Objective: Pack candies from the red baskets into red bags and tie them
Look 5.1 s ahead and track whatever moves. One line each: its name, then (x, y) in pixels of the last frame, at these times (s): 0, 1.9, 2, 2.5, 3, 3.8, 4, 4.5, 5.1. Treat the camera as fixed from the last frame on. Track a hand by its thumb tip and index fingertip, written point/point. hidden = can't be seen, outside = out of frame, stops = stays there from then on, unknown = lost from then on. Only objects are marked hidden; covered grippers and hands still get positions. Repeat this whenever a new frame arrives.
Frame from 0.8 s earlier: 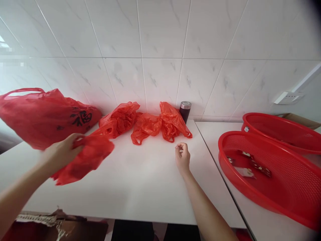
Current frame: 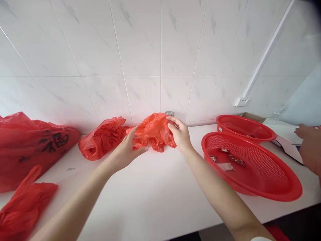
red plastic bag: (154, 130) (167, 185) (168, 186) (170, 192) (168, 185) (163, 185) (163, 184) (165, 186) (159, 192)
red plastic basket: (250, 165) (250, 165) (250, 165) (250, 165) (250, 165) (250, 165) (250, 165) (250, 165) (234, 161)
pink and red candy packets: (225, 166) (225, 166) (221, 163) (209, 154) (190, 152) (169, 184) stops
dark red candy packets: (236, 159) (236, 159) (236, 159) (236, 159) (233, 159) (229, 159) (228, 158) (181, 161) (167, 195)
right hand: (169, 124)/(166, 119) (197, 185)/(186, 176) (206, 164)/(196, 161) (205, 158)/(206, 156) (189, 162)/(182, 154) (215, 158)/(214, 147) (217, 159)/(214, 152) (183, 169)/(176, 165) (222, 189)/(213, 172)

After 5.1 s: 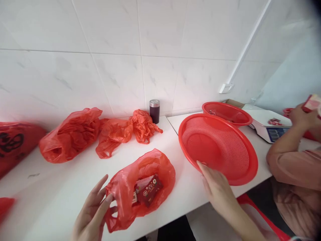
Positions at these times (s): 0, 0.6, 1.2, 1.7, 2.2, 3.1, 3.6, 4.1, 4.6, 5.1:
red plastic bag: (140, 189) (143, 187) (139, 189) (124, 177) (122, 186) (124, 186) (106, 198) (99, 219) (113, 195) (110, 191)
red plastic basket: (217, 149) (212, 145) (215, 152) stops
left hand: (113, 193)/(107, 176) (115, 198)/(107, 181) (110, 202)/(110, 212) (56, 176)/(55, 174) (49, 143)/(54, 137) (51, 147)/(58, 154) (99, 176)/(111, 151) (101, 156)/(103, 174) (101, 179)/(112, 175) (100, 182)/(109, 181)
right hand: (204, 176)/(197, 160) (200, 156)/(195, 150) (155, 171)/(150, 161) (170, 152)/(165, 160) (170, 160)/(168, 156) (169, 134)/(171, 137) (122, 149)/(108, 153) (108, 166)/(113, 166) (113, 160)/(105, 163) (136, 156)/(141, 159)

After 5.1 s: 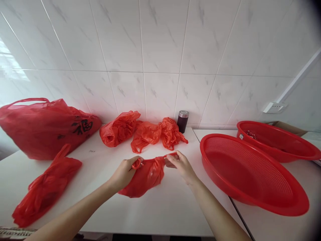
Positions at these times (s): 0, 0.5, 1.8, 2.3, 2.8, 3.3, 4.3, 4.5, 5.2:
red plastic bag: (144, 177) (151, 167) (155, 170) (158, 171) (158, 170) (160, 168) (159, 165) (159, 164) (99, 173)
left hand: (137, 168)/(143, 169) (137, 149)/(143, 153) (140, 160)/(143, 158) (142, 172)/(147, 165) (143, 171)/(147, 165) (143, 169)/(146, 164) (132, 160)/(134, 163) (138, 155)/(137, 152) (110, 158)/(106, 159)
right hand: (168, 155)/(170, 159) (165, 156)/(168, 158) (166, 160)/(167, 162) (169, 159)/(168, 162) (170, 162)/(168, 162) (176, 161)/(173, 159) (176, 156)/(180, 156) (176, 154)/(180, 155) (177, 155)/(181, 152)

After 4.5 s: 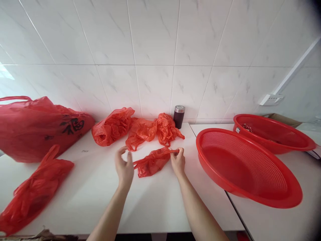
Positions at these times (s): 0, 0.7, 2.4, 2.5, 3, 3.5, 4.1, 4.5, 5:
red plastic bag: (153, 162) (84, 177) (70, 162) stops
red plastic bag: hidden hidden hidden hidden (165, 123) (171, 119) (142, 143) hidden hidden
crumpled red plastic bags: (168, 129) (168, 129) (168, 129) (168, 129) (168, 129) (166, 133) (169, 135) (169, 134) (164, 119)
left hand: (132, 154)/(131, 150) (101, 158)/(97, 159) (175, 198)/(174, 192) (163, 170)/(166, 166) (142, 151)/(145, 152) (143, 151)/(145, 152) (140, 147)/(143, 145) unknown
right hand: (172, 150)/(176, 151) (173, 151)/(176, 148) (174, 152)/(174, 150) (172, 152)/(172, 150) (158, 143)/(156, 141) (171, 124)/(179, 115) (154, 159)/(148, 153) (167, 146)/(172, 136) (165, 127)/(165, 125)

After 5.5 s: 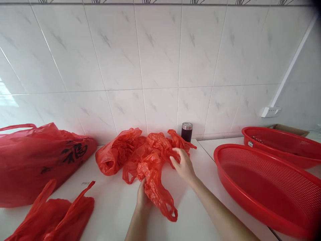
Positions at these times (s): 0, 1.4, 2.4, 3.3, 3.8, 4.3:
red plastic bag: hidden (169, 196) hidden hidden hidden outside
red plastic basket: (283, 146) (283, 146) hidden (218, 172) (240, 239) (237, 198)
right hand: (171, 158)/(172, 150) (213, 202)/(201, 202) unknown

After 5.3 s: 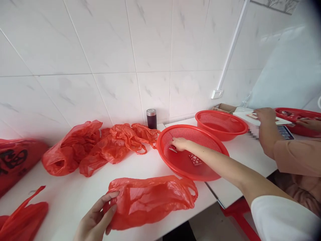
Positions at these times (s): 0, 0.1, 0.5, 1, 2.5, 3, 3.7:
red plastic bag: (150, 201) (156, 204) (163, 204) (155, 206) hidden (139, 202) (143, 195)
red patterned candy packets: (174, 147) (175, 147) (173, 152) (145, 187) (142, 192) stops
red dotted candy packets: (196, 159) (196, 159) (196, 159) (196, 159) (179, 141) (129, 213) (129, 213)
left hand: (118, 203)/(118, 194) (120, 205)/(121, 190) (130, 211)/(129, 187) (127, 209)/(125, 183) unknown
right hand: (176, 150)/(172, 148) (176, 144)/(174, 145) (174, 160)/(170, 150) (145, 204)/(137, 183) (176, 147)/(178, 147) (148, 184)/(151, 175) (173, 149)/(171, 147)

